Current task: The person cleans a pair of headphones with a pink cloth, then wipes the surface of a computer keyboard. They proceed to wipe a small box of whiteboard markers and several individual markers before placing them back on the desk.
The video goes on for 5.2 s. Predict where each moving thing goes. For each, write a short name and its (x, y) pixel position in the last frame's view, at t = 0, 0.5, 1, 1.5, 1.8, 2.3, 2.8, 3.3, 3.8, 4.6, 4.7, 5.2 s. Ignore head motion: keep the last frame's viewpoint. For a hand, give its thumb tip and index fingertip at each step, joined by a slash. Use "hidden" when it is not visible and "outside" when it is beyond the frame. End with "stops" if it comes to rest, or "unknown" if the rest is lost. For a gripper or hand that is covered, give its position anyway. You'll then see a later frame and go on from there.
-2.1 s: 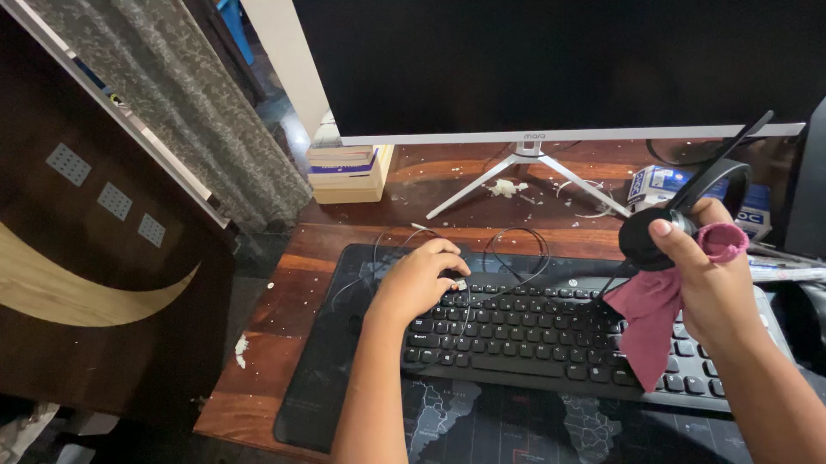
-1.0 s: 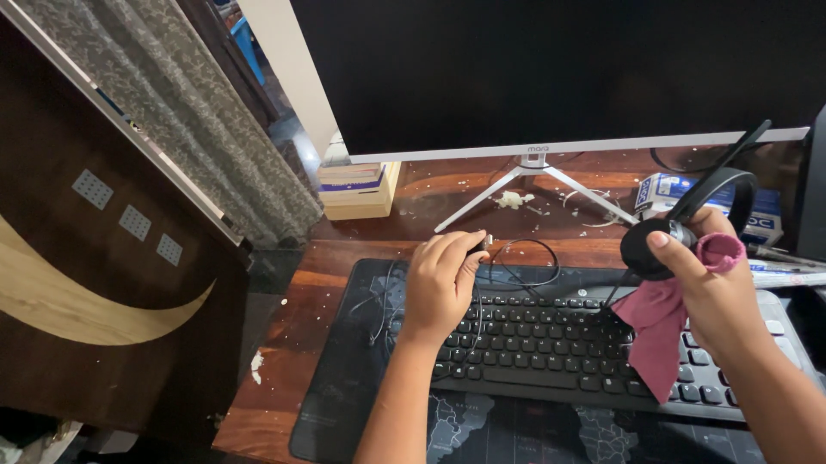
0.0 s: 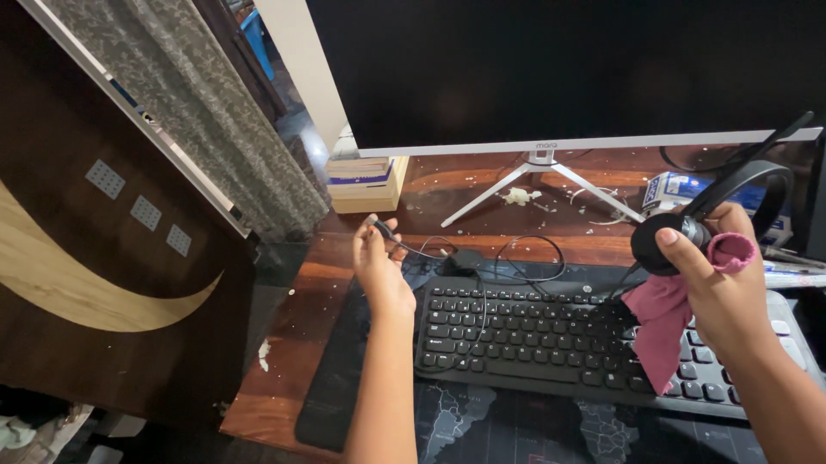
black headset with microphone and cable: (687, 222) (661, 227) (589, 213) (546, 209) (524, 200) (521, 194) (522, 193) (542, 200) (549, 205) (532, 194) (529, 190) (504, 178)
pink cloth: (662, 317) (638, 321) (544, 343) (607, 329) (673, 305) (594, 328) (577, 339) (620, 370) (636, 381) (605, 350) (608, 346) (652, 304)
left hand: (375, 230)/(375, 217) (516, 253)/(496, 222) (538, 268)/(544, 246) (498, 252)/(508, 236) (466, 238)/(482, 231) (453, 237)/(478, 226) (446, 237)/(472, 223) (467, 242)/(496, 234) (474, 245)/(507, 240) (452, 235)/(480, 222) (448, 233)/(477, 220) (421, 231)/(448, 214)
right hand: (664, 234)/(683, 217) (630, 250)/(652, 231) (527, 358)/(542, 303) (596, 288)/(588, 279) (721, 208)/(696, 220) (588, 279)/(584, 250) (575, 306)/(558, 259) (611, 321)/(583, 300) (641, 348)/(581, 332) (594, 277)/(586, 285) (603, 269)/(594, 273) (642, 236)/(644, 229)

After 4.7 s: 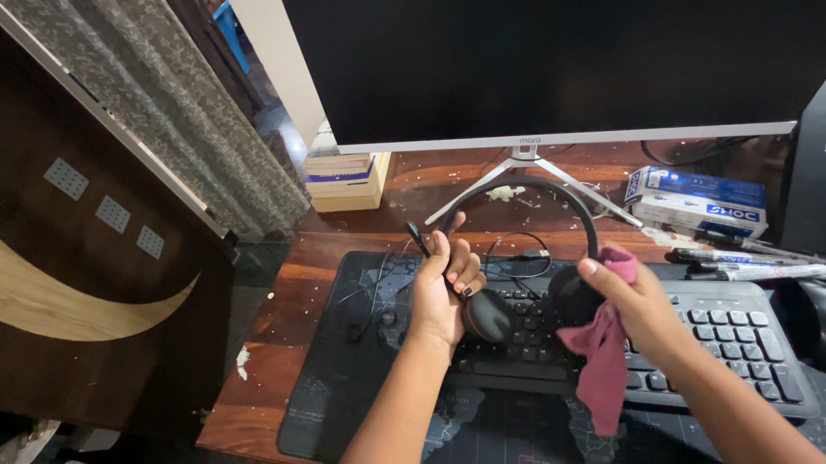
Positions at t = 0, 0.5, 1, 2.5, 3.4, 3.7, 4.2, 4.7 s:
black headset with microphone and cable: (516, 186) (490, 174) (541, 188) (690, 194) (528, 198) (526, 198) (510, 182) (510, 178)
pink cloth: (603, 348) (647, 304) (682, 286) stops
left hand: (435, 232)/(464, 217) (407, 229)/(434, 212) (462, 240)/(486, 226) (413, 233)/(418, 219) (476, 249)/(479, 226) (505, 267)/(518, 249) (432, 239)/(457, 232) (422, 236)/(446, 225)
right hand: (591, 265)/(581, 269) (629, 231)/(630, 223) (579, 281)/(573, 250) (665, 224)/(670, 221) (538, 332)/(531, 309) (530, 335)/(531, 321) (586, 277)/(611, 213) (581, 265)/(576, 237)

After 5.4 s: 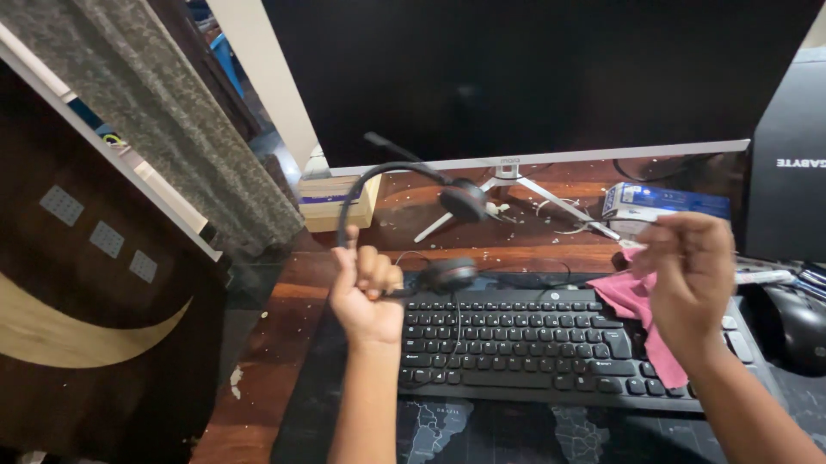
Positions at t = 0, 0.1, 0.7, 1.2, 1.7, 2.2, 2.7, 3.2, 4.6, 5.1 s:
black headset with microphone and cable: (407, 173) (438, 174) (543, 281) (506, 261) (397, 223) (369, 254) (311, 283) (306, 285) (391, 220) (482, 229)
left hand: (335, 249)/(355, 230) (369, 248)/(389, 229) (524, 320)/(523, 289) (523, 327)/(521, 339) (339, 274)/(364, 295) (368, 277)/(390, 296) (341, 270)/(364, 275) (349, 269)/(372, 279) (429, 204)/(437, 185) (533, 276)/(524, 237)
right hand: (651, 240)/(653, 233) (645, 248)/(645, 247) (541, 330)/(551, 313) (543, 333)/(544, 301) (551, 313)/(547, 298) (597, 266)/(586, 266) (528, 315)/(530, 300) (459, 286)/(469, 281) (606, 249)/(641, 193) (541, 329)/(537, 297)

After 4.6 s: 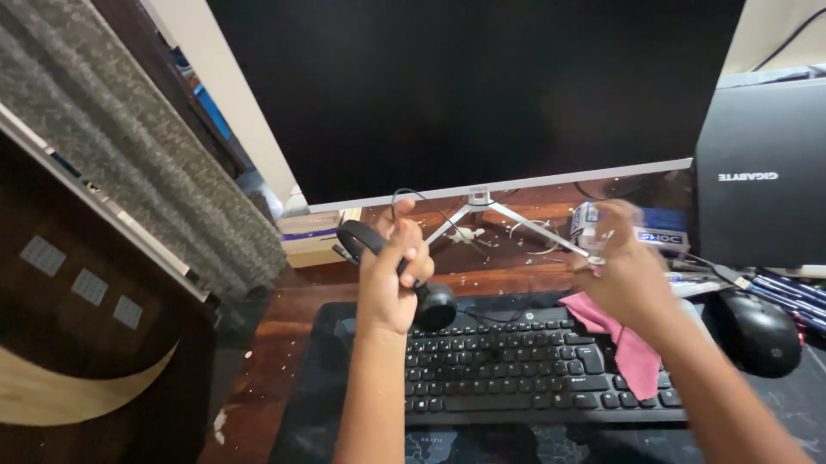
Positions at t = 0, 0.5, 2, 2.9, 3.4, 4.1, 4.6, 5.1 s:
black headset with microphone and cable: (368, 242) (457, 246) (353, 247) (357, 253) (341, 249) (393, 250) (438, 253) (336, 258)
left hand: (403, 225)/(410, 207) (505, 290)/(498, 252) (330, 252)/(342, 250) (383, 258)/(398, 251) (355, 256)/(368, 245) (451, 259)/(463, 260) (480, 290)/(484, 304) (346, 244)/(367, 260)
right hand: (576, 260)/(604, 206) (517, 341)/(512, 310) (596, 239)/(591, 237) (590, 265)/(593, 219) (503, 311)/(497, 288) (492, 340)/(492, 329) (514, 316)/(521, 282) (656, 208)/(654, 225)

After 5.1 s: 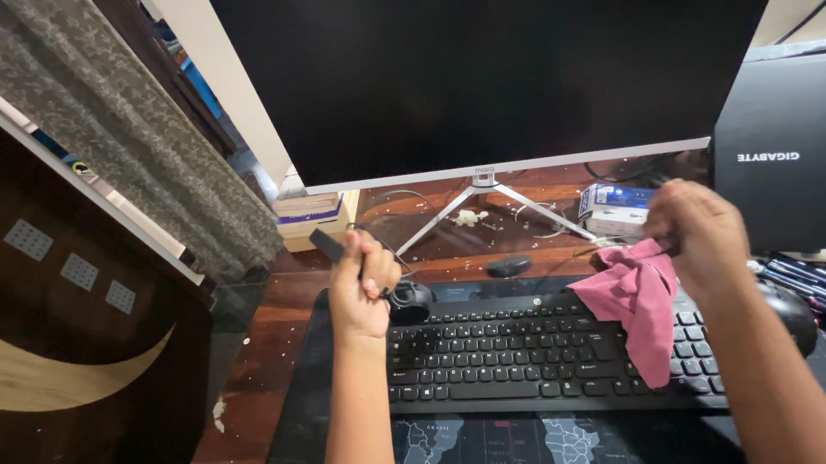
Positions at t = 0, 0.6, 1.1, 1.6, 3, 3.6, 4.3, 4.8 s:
black headset with microphone and cable: (336, 250) (375, 249) (421, 249) (387, 215) (463, 248) (397, 259) (346, 265) (437, 262)
left hand: (345, 235)/(368, 252) (414, 254)/(436, 256) (436, 305)/(480, 260) (374, 299)/(408, 243) (515, 310)/(525, 319) (424, 278)/(449, 272) (369, 252)/(385, 236) (505, 292)/(520, 288)
right hand: (666, 197)/(664, 214) (607, 236)/(620, 199) (489, 323)/(489, 304) (501, 340)/(491, 310) (515, 324)/(539, 307) (563, 270)/(573, 267) (552, 299)/(545, 285) (505, 355)/(508, 337)

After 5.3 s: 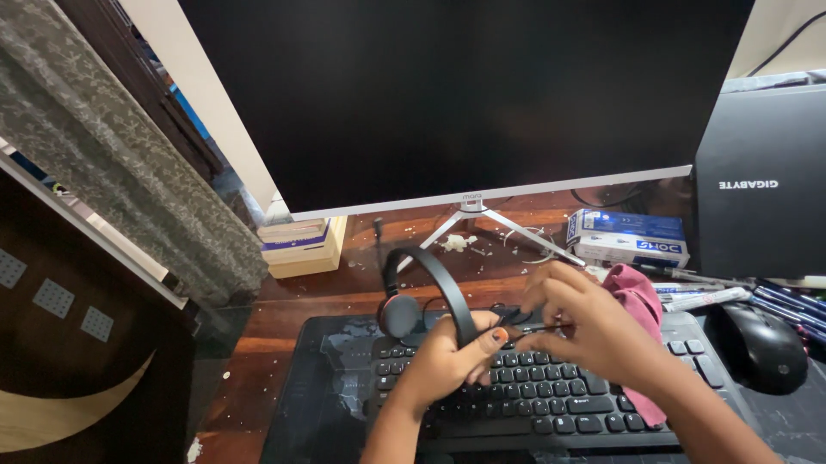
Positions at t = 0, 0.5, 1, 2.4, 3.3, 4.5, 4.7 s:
black headset with microphone and cable: (441, 281) (440, 282) (329, 283) (480, 288) (467, 270) (410, 226) (415, 225)
left hand: (503, 333)/(511, 346) (483, 334)/(494, 348) (345, 281)/(366, 285) (530, 406)/(508, 369) (448, 304)/(472, 276) (398, 228)/(404, 212) (400, 223)/(404, 213)
right hand: (524, 347)/(545, 319) (585, 282)/(585, 291) (559, 288)/(556, 285) (508, 382)/(498, 329) (538, 305)/(545, 260) (528, 315)/(524, 291) (526, 316)/(521, 292)

